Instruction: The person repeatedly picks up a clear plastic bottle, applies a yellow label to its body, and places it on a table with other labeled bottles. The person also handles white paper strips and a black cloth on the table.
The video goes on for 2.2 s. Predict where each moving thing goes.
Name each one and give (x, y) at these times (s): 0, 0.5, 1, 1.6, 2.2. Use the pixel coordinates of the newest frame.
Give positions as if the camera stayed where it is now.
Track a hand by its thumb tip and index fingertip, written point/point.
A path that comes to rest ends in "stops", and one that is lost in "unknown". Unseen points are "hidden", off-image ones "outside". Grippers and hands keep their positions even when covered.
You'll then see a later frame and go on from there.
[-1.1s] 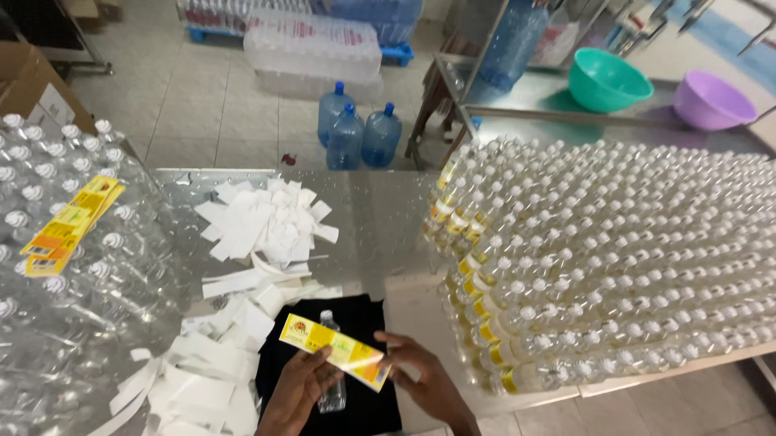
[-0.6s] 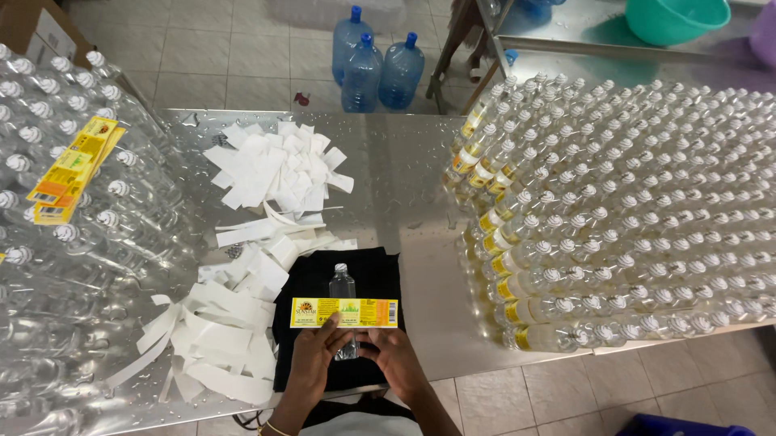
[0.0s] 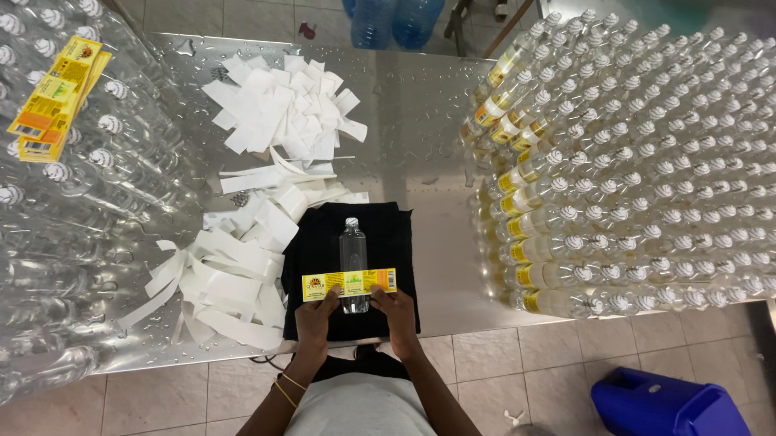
yellow label: (349, 285) (350, 287) (351, 289) (353, 288) (372, 291)
left hand: (339, 290)/(339, 294) (345, 286)/(344, 303) (345, 289)/(342, 302) (351, 288)/(346, 300) (345, 260)/(330, 241)
right hand: (372, 288)/(367, 287) (371, 289)/(371, 287) (370, 289)/(370, 289) (345, 297)/(367, 288) (375, 312)/(410, 266)

